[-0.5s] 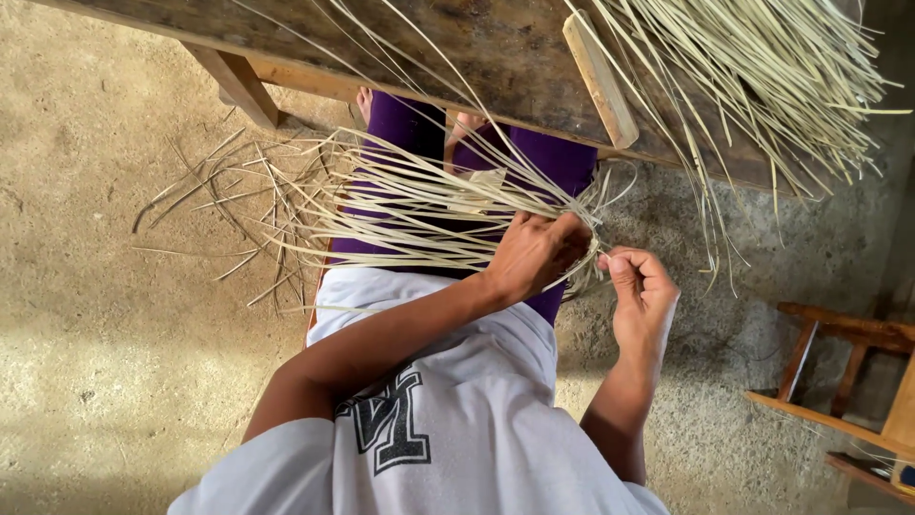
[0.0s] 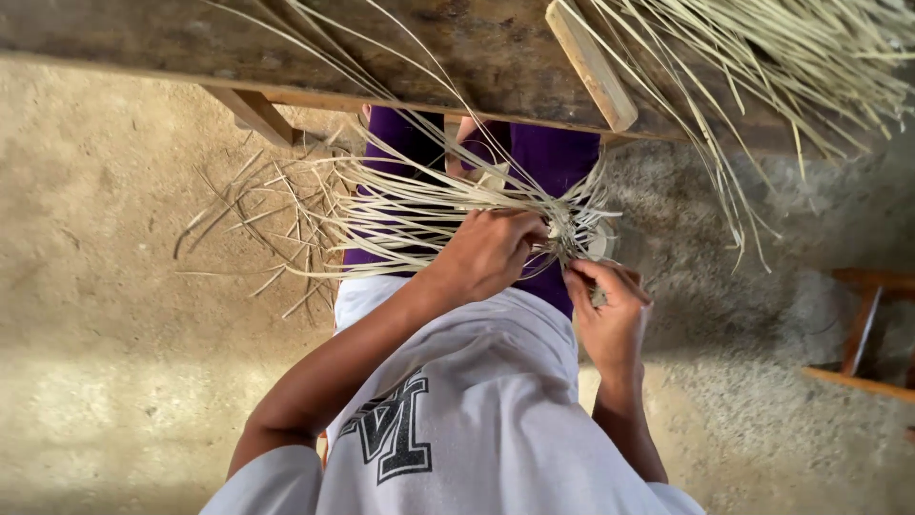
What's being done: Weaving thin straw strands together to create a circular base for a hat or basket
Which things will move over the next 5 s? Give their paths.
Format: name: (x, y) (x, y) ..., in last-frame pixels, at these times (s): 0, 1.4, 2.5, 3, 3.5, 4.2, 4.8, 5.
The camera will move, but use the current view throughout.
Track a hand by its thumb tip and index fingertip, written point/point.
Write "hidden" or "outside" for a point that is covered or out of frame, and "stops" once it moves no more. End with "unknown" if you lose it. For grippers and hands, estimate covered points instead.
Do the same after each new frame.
partly woven straw base with long loose strands: (550, 226) (570, 225) (561, 223) (560, 226) (556, 228) (535, 227) (558, 223) (563, 218)
left hand: (528, 242)/(542, 242) (554, 247)/(558, 237) (520, 243)/(532, 237) (529, 260)/(535, 256) (555, 301)/(565, 279) (553, 282)/(564, 272) (539, 214)/(554, 201) (539, 214)/(556, 203)
right hand: (568, 267)/(571, 263) (574, 265)/(573, 263) (554, 274)/(553, 269) (548, 278)/(551, 270) (546, 281)/(543, 272) (553, 271)/(545, 284) (557, 260)/(557, 256) (572, 261)/(573, 257)

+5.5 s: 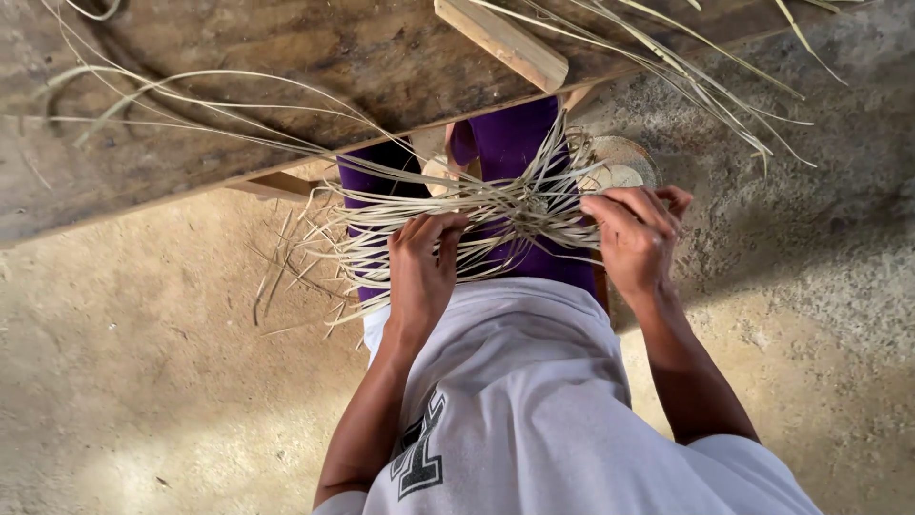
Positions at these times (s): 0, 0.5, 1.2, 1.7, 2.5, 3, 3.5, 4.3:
partly woven straw base with long loose strands: (515, 216) (517, 220) (521, 212) (506, 217) (492, 221) (482, 222) stops
left hand: (455, 232)/(467, 223) (448, 249)/(462, 244) (509, 242)/(498, 234) (493, 237)/(487, 242) (497, 238)/(499, 244) (499, 238)/(502, 242) (500, 243)/(504, 247) (497, 246)/(499, 250)
right hand: (595, 195)/(585, 200) (835, 231)/(830, 225) (532, 243)/(531, 244) (517, 245)/(516, 251) (529, 235)/(532, 219) (519, 228)/(507, 227) (527, 230)/(502, 229) (524, 238)/(507, 234)

